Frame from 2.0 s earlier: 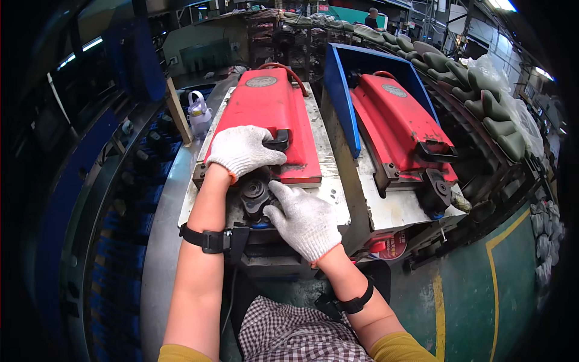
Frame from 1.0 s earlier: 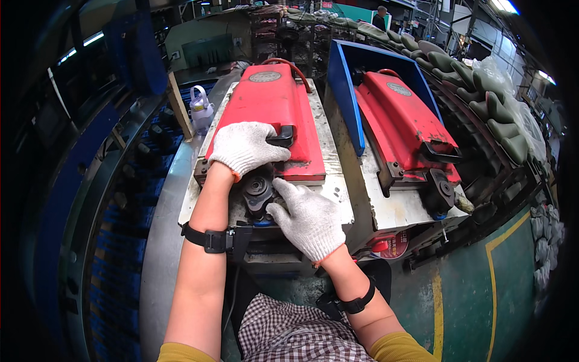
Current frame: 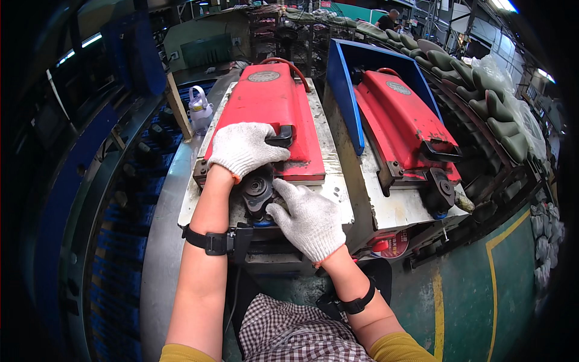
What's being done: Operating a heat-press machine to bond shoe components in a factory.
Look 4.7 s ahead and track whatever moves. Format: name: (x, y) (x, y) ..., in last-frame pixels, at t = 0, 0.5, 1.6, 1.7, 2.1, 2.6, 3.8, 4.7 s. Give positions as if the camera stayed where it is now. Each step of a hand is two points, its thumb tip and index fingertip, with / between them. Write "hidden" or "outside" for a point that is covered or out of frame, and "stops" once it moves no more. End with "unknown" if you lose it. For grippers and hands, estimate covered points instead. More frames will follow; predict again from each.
red press lid with black handle: (406, 119) (406, 119) (406, 119) (406, 119) (406, 119) (406, 119) (406, 119) (419, 48)
left hand: (286, 157)/(268, 143) (286, 157)/(269, 143) (286, 156)/(268, 143) (286, 156)/(267, 143) (285, 156)/(269, 144) (284, 157)/(268, 143) (399, 183)/(412, 158) (421, 48)/(437, 17)
right hand: (272, 208)/(279, 184) (272, 207)/(280, 184) (272, 205)/(281, 185) (272, 205)/(280, 184) (272, 206)/(280, 184) (271, 205)/(279, 183) (446, 202)/(446, 198) (387, 143)/(402, 120)

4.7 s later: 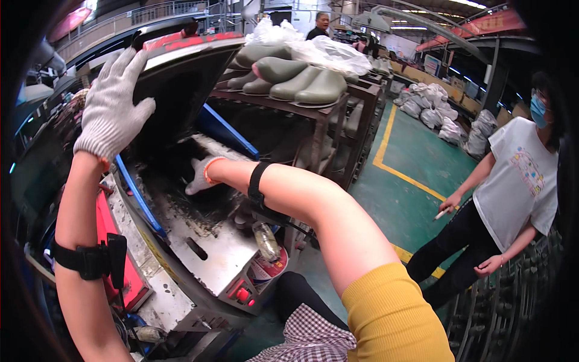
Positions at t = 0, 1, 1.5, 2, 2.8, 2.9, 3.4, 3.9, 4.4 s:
red press lid with black handle: (181, 72) (186, 87) stops
olive shoe with black sole: hidden hidden hidden hidden hidden hidden hidden outside (194, 172)
left hand: (138, 99)/(139, 50) outside/(113, 360) unknown
right hand: (190, 195)/(196, 157) (141, 350)/(122, 318) (158, 308)/(144, 301) (154, 301)/(146, 289) (152, 290)/(146, 279) (143, 302)/(140, 291) (147, 321)/(134, 314) outside/(120, 352) (190, 169)/(190, 141)

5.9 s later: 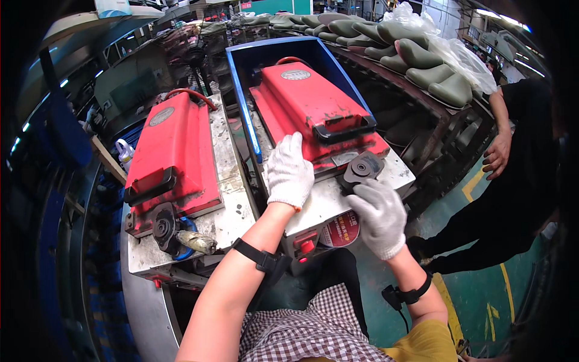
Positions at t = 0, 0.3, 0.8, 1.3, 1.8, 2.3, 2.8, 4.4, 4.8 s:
left hand: (300, 158)/(296, 133) (304, 158)/(297, 132) (167, 165)/(164, 154) (176, 188)/(166, 189) (190, 184)/(178, 182) (189, 186)/(177, 182) (191, 185)/(177, 182) (189, 185)/(177, 183) (183, 190)/(170, 186)
right hand: (366, 212)/(356, 197) (406, 154)/(405, 137) (332, 136)/(336, 129) (338, 135)/(342, 134) (352, 128)/(353, 125) (358, 124)/(357, 120) unknown

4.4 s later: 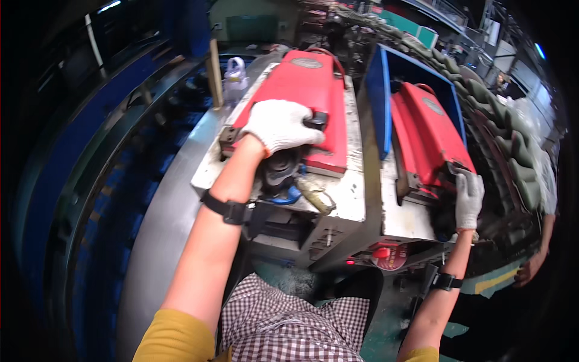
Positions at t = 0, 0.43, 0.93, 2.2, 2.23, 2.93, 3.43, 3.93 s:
left hand: (320, 139)/(301, 129) (308, 140)/(291, 129) (306, 138)/(290, 127) (305, 138)/(289, 127) (305, 137)/(289, 128) (312, 139)/(296, 129) (314, 135)/(299, 131) (309, 94)/(306, 84)
right hand: (461, 176)/(460, 173) (451, 175)/(452, 174) (451, 174)/(452, 173) (450, 174)/(450, 172) (449, 174)/(450, 172) (451, 175)/(453, 177) (285, 200)/(275, 179) (254, 255)/(231, 232)

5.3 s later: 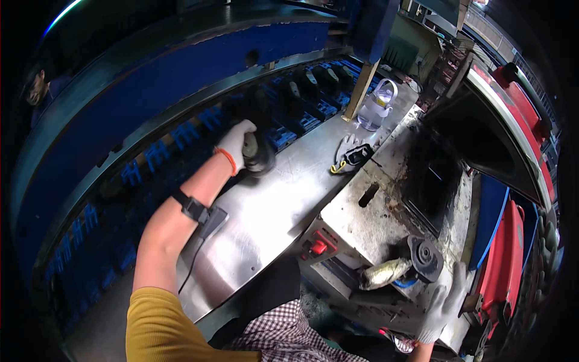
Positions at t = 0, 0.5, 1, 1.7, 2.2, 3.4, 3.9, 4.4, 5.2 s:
red press lid with black handle: (507, 122) (507, 122) (507, 122) (507, 122) (507, 122) (467, 185) (451, 185) (447, 174) (447, 174)
olive shoe with black sole: (253, 140) (223, 121) hidden hidden hidden hidden hidden hidden hidden
olive shoe with black sole: hidden hidden hidden (159, 196) (431, 185) hidden hidden hidden hidden
left hand: (253, 124)/(252, 129) (227, 136)/(210, 127) (126, 175)/(124, 195) (137, 199)/(156, 190) (412, 183)/(407, 168) (495, 192)/(479, 183) (445, 232)/(433, 215) (445, 227)/(432, 210) (475, 311)/(497, 302)
right hand: (443, 284)/(460, 267) (423, 284)/(432, 272) (420, 285)/(428, 273) (443, 277)/(451, 267) (456, 196)/(437, 164) (361, 301)/(363, 287) (388, 285)/(367, 261) (474, 330)/(483, 322) (465, 349)/(473, 340)

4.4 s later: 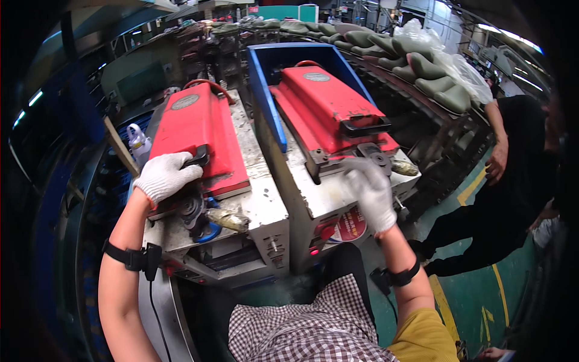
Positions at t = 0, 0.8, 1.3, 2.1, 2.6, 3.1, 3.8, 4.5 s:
red press lid with black handle: (330, 107) (332, 107) (336, 49) stops
olive shoe with black sole: hidden hidden (318, 125) (256, 162) (110, 293) (84, 276) hidden hidden
left hand: (200, 172)/(190, 173) (330, 164)/(342, 134) (321, 51)/(335, 18) (219, 185)/(234, 167) (99, 298)/(101, 286) (95, 273)/(91, 274) (136, 293)/(127, 285) (129, 307)/(110, 299)
right hand: (350, 174)/(346, 161) (371, 189)/(376, 173) (317, 139)/(330, 112) (305, 163)/(286, 160) (220, 219)/(208, 203) (235, 208)/(227, 197) (201, 220)/(205, 212) (211, 218)/(212, 194)

